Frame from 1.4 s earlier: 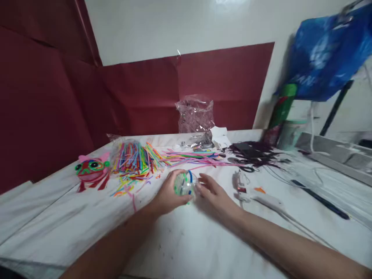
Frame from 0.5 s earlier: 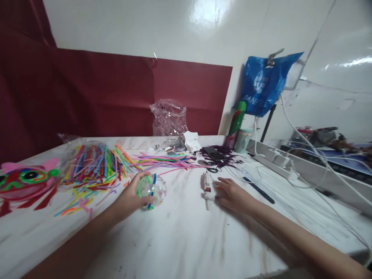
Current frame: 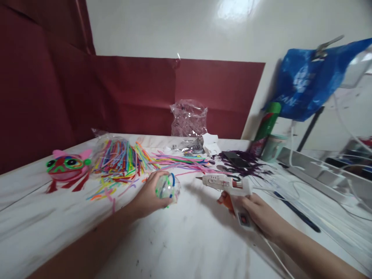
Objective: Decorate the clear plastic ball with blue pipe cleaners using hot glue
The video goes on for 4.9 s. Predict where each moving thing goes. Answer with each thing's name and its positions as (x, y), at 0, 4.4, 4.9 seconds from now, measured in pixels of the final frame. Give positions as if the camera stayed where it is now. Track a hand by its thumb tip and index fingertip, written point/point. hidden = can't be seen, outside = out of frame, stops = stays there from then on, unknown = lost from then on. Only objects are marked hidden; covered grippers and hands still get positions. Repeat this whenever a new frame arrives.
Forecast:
white hot glue gun: (234, 192) (207, 219) (206, 219)
right hand: (231, 197)/(221, 203) (209, 229)/(213, 235) unknown

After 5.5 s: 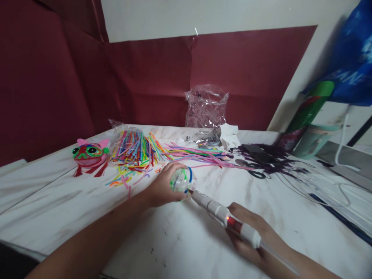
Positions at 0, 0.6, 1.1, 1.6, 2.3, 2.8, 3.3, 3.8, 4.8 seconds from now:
white hot glue gun: (227, 219) (228, 217) (256, 193) (254, 191) (236, 191) stops
long blue pipe cleaner: hidden hidden hidden hidden (205, 139) (208, 132) (221, 108) (247, 165) (247, 163)
right hand: (229, 228)/(236, 237) (230, 226)/(236, 232) (246, 200)/(237, 196) (250, 183)/(244, 175) (222, 133)/(222, 131) (216, 116)/(217, 114) (259, 91)/(255, 90) (238, 149)/(238, 147) (200, 177)/(200, 183)

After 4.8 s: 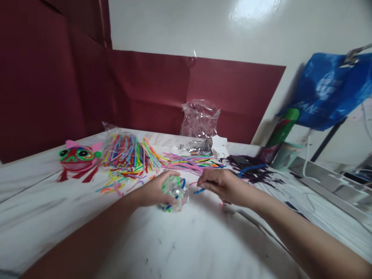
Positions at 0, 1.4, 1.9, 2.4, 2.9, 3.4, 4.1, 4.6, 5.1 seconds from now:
clear plastic ball with green and blue decorations: (176, 192) (178, 200) (178, 200) (178, 200) (179, 201) (177, 201) (178, 200) (175, 195) (181, 188)
long blue pipe cleaner: (239, 173) (235, 184) (240, 183) (246, 187) (225, 190) (216, 182) (220, 185) (206, 170) (171, 158)
left hand: (176, 203)/(180, 176) (181, 211)/(185, 182) (183, 209)/(185, 183) (182, 209)/(186, 184) (182, 209)/(186, 184) (183, 201)/(186, 182) (181, 206)/(185, 183) (177, 190)/(178, 177) unknown
right hand: (199, 184)/(198, 191) (194, 198)/(187, 205) (190, 199)/(189, 203) (191, 198)/(190, 203) (189, 200)/(190, 197) (187, 199)/(191, 196) (186, 201)/(189, 197) (193, 186)/(192, 188) (184, 200)/(184, 171)

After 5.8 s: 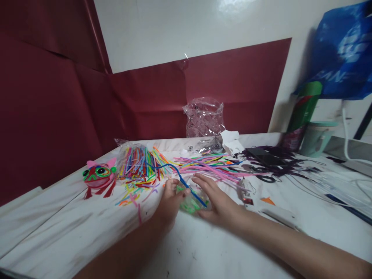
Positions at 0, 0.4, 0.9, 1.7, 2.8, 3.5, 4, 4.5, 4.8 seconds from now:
clear plastic ball with green and blue decorations: (192, 198) (192, 197) (191, 192) (193, 186) (192, 193) stops
long blue pipe cleaner: (175, 168) (174, 166) (182, 162) (187, 154) (177, 160) (175, 161) (164, 162) (168, 167) (168, 165)
left hand: (189, 190)/(180, 184) (188, 191)/(181, 181) (178, 178)/(177, 180) (170, 176)/(170, 181) (190, 192)/(183, 174) (188, 187)/(179, 176) (188, 186)/(180, 177) (190, 187)/(181, 177) (191, 191)/(181, 176)
right hand: (201, 210)/(190, 181) (201, 208)/(190, 182) (200, 204)/(195, 176) (202, 197)/(200, 169) (200, 205)/(196, 179) (201, 204)/(194, 179) (201, 202)/(195, 175) stops

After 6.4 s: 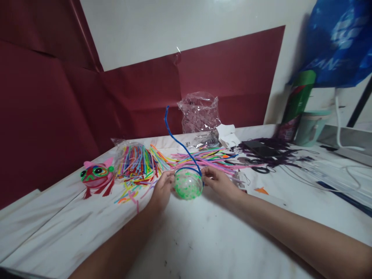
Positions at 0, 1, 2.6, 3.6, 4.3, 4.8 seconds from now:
clear plastic ball with green and blue decorations: (188, 183) (185, 187) (186, 191) (183, 190) stops
long blue pipe cleaner: (181, 143) (155, 174) (146, 192) (147, 192) (150, 187) (154, 182)
left hand: (174, 175)/(176, 174) (186, 185)/(178, 173) (183, 183)/(177, 177) (179, 181)/(176, 177) (180, 183)/(177, 173) (176, 182)/(176, 171)
right hand: (202, 178)/(202, 178) (201, 184)/(190, 178) (197, 188)/(199, 184) (197, 184)/(196, 181) (193, 186)/(197, 182) (194, 185)/(194, 180)

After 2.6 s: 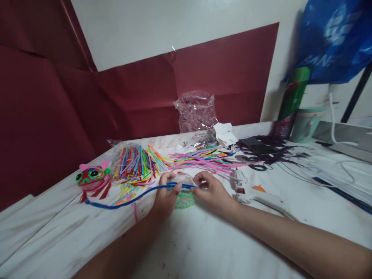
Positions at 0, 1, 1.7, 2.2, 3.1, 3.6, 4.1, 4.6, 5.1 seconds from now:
long blue pipe cleaner: (142, 195) (143, 194) (146, 189) (150, 184) (149, 184) (140, 189) (148, 177) (143, 194) (143, 190)
left hand: (180, 183)/(174, 178) (176, 182)/(173, 177) (177, 184)/(174, 174) (173, 183)/(173, 171) (172, 177)/(172, 170) (179, 182)/(175, 171) (181, 182)/(174, 175) (184, 188)/(174, 170) (180, 183)/(175, 171)
right hand: (194, 189)/(196, 184) (195, 184)/(194, 182) (190, 187)/(194, 182) (191, 185)/(191, 180) (192, 186)/(191, 180) (192, 189)/(191, 182) (191, 188)/(188, 184) (193, 189)/(188, 189) (196, 187)/(188, 188)

